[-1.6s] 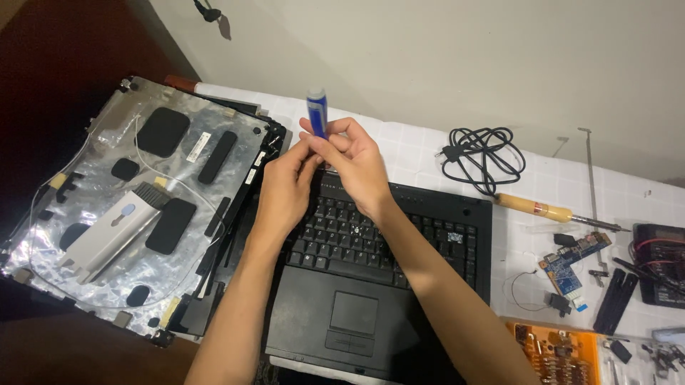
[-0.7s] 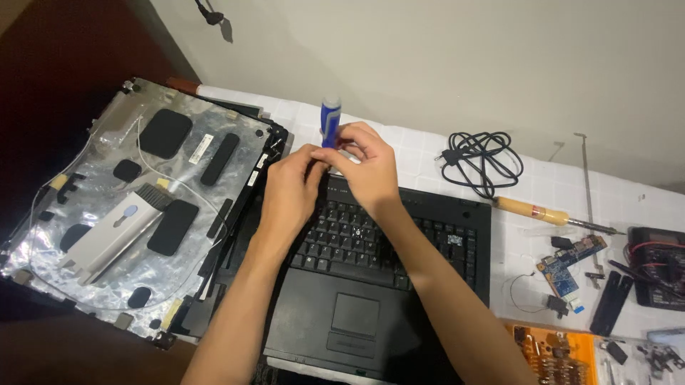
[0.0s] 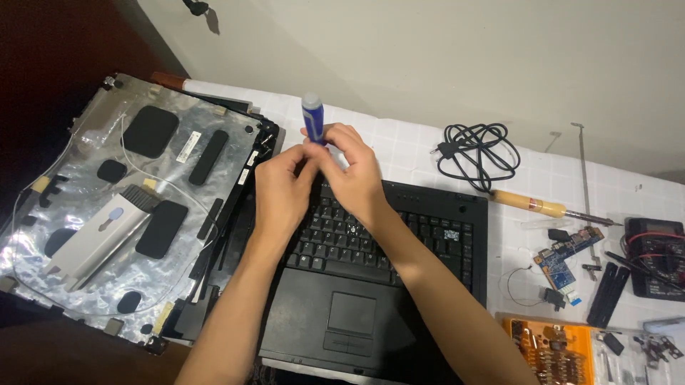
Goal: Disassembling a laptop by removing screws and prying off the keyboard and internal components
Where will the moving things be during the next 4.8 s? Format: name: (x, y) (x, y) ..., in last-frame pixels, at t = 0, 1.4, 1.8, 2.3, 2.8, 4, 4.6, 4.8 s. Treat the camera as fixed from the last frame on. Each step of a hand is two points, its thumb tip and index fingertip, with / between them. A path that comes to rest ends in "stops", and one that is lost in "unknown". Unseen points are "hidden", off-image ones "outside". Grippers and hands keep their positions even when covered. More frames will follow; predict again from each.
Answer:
blue-handled screwdriver: (315, 128) (341, 133) (317, 128) (310, 127) (310, 127) (316, 129) (316, 127) (316, 133)
left hand: (319, 159)/(322, 163) (325, 165)/(330, 160) (324, 162)/(328, 157) (317, 164)/(324, 160) (313, 164)/(321, 158) (318, 163)/(311, 159) (322, 160)/(319, 155) (315, 158)/(308, 162)
right hand: (305, 144)/(305, 140) (309, 154)/(320, 133) (302, 150)/(307, 128) (305, 147)/(307, 127) (305, 145)/(303, 126) (301, 149)/(305, 130) (306, 149)/(307, 130) (301, 154)/(303, 136)

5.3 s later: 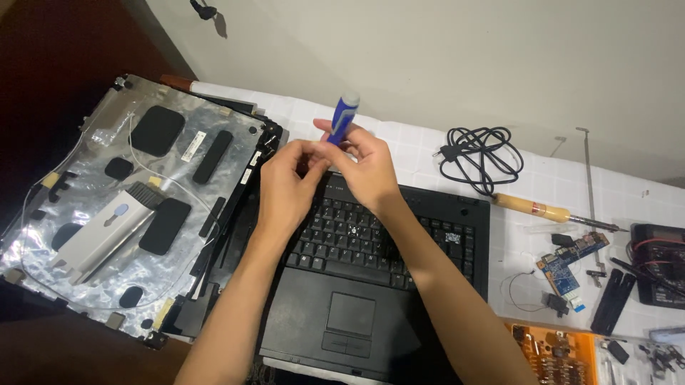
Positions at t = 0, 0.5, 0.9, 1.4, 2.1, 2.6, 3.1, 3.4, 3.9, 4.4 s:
blue-handled screwdriver: (339, 128) (345, 134) (321, 135) (324, 141) (343, 125) (357, 121) (370, 118) (373, 119) (360, 139) (374, 137)
left hand: (330, 164)/(324, 154) (332, 170)/(321, 167) (329, 167)/(316, 164) (324, 167)/(313, 168) (316, 175)/(316, 174) (314, 176)/(317, 177) (313, 174)/(314, 169) (310, 176)/(313, 170) (317, 157)/(315, 158) (329, 163)/(329, 161)
right hand: (316, 147)/(320, 126) (319, 147)/(323, 136) (310, 154)/(309, 140) (306, 156)/(313, 139) (332, 140)/(333, 113) (345, 136)/(349, 109) (361, 130)/(367, 106) (363, 129)/(371, 105) (338, 144)/(345, 134) (343, 143)/(359, 132)

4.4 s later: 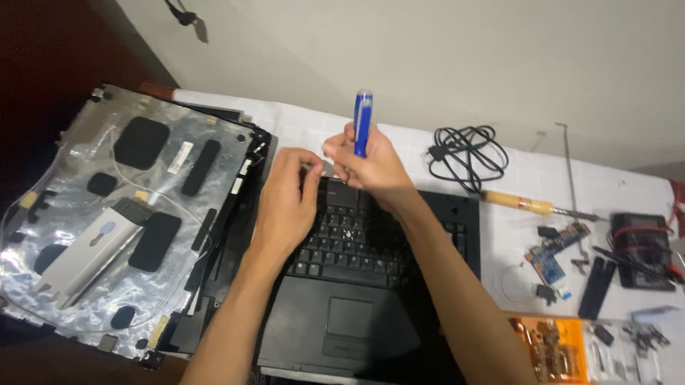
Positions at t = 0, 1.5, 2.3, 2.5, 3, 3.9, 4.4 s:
blue-handled screwdriver: (361, 139) (573, 334) (578, 315) (557, 326) (524, 316) (515, 316) (544, 330)
black laptop keyboard and palmrest panel: (362, 273) (362, 273) (362, 273) (362, 273) (375, 271) (373, 273) (384, 271)
left hand: (318, 167)/(317, 165) (374, 273)/(367, 231) (316, 282)/(318, 266) (219, 304)/(226, 285) (288, 281)/(258, 260) (281, 290)/(264, 260) (273, 296)/(243, 252)
right hand: (330, 146)/(346, 134) (541, 335)/(549, 335) (573, 290)/(539, 313) (550, 299)/(512, 306) (521, 285)/(503, 281) (511, 290)/(488, 276) (553, 304)/(529, 279)

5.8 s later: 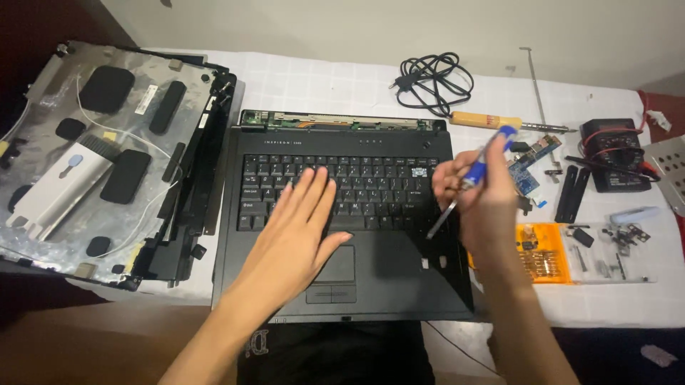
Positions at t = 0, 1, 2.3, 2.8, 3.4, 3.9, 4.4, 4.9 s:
blue-handled screwdriver: (474, 176) (461, 178) (448, 172) (493, 161) (490, 165) (431, 107) (319, 51) (287, 48)
black laptop keyboard and palmrest panel: (345, 219) (351, 219) (342, 219) (353, 208) (352, 206) (336, 198) (328, 190) (322, 184)
left hand: (349, 238)/(333, 181) (343, 227)/(332, 181) (337, 227)/(328, 178) (352, 155)/(346, 120) (284, 121)/(268, 120) (270, 140)/(239, 104) (269, 142)/(257, 119) (267, 141)/(256, 119)
right hand: (502, 139)/(458, 167) (484, 145)/(445, 173) (449, 161)/(436, 170) (472, 155)/(464, 156) (480, 157)/(476, 156) (419, 102)/(410, 107) (303, 45)/(306, 67) (269, 49)/(271, 66)

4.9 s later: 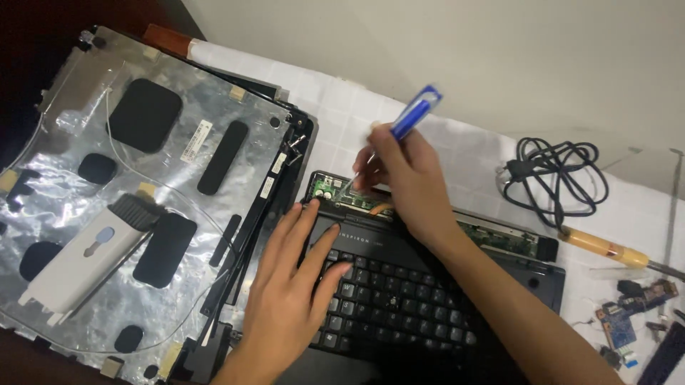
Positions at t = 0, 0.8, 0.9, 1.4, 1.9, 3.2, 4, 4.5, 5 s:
blue-handled screwdriver: (398, 130) (396, 135) (393, 135) (355, 122) (347, 124) (533, 210) hidden outside outside
black laptop keyboard and palmrest panel: (405, 340) (400, 301) (400, 299) (395, 300) (394, 298) outside outside outside outside
left hand: (348, 266)/(339, 228) (352, 269)/(333, 227) (353, 269)/(333, 228) (350, 266)/(332, 230) (343, 266)/(331, 237) (300, 297)/(259, 331) outside outside (311, 279)/(272, 312)
right hand: (375, 130)/(367, 143) (373, 133)/(370, 158) (371, 134)/(366, 152) (334, 123)/(345, 146) (327, 126)/(333, 145) (462, 224)/(447, 240) unknown

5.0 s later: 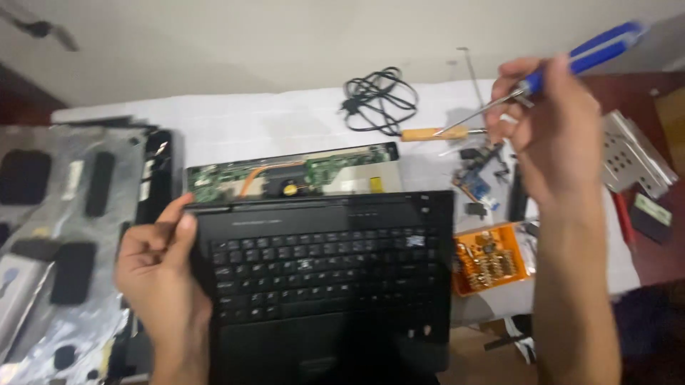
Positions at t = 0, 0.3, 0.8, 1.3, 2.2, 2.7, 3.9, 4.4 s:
blue-handled screwdriver: (546, 77) (474, 144) (326, 212) (298, 208) (209, 202) (180, 202) (56, 270) (66, 258)
black laptop keyboard and palmrest panel: (326, 299) (338, 292) (335, 281) (335, 281) (335, 281) (307, 292) (289, 303) (298, 295)
long thin metal hinge bracket: (478, 102) (478, 102) (478, 102) (477, 82) (362, 94) (219, 199) (224, 220) (214, 213)
left hand: (188, 218)/(163, 251) (213, 216)/(204, 207) (296, 236)/(300, 209) (277, 228)/(286, 227) (197, 232)/(210, 231) (223, 231)/(199, 248) (181, 265)/(127, 302) (184, 257)/(135, 292)
right hand: (553, 61)/(504, 74) (440, 137)/(438, 153) (309, 233)/(305, 212) (479, 88)/(477, 93) (394, 111)/(380, 109) (272, 193)/(265, 193) (327, 216)/(278, 198) (321, 203)/(268, 194)

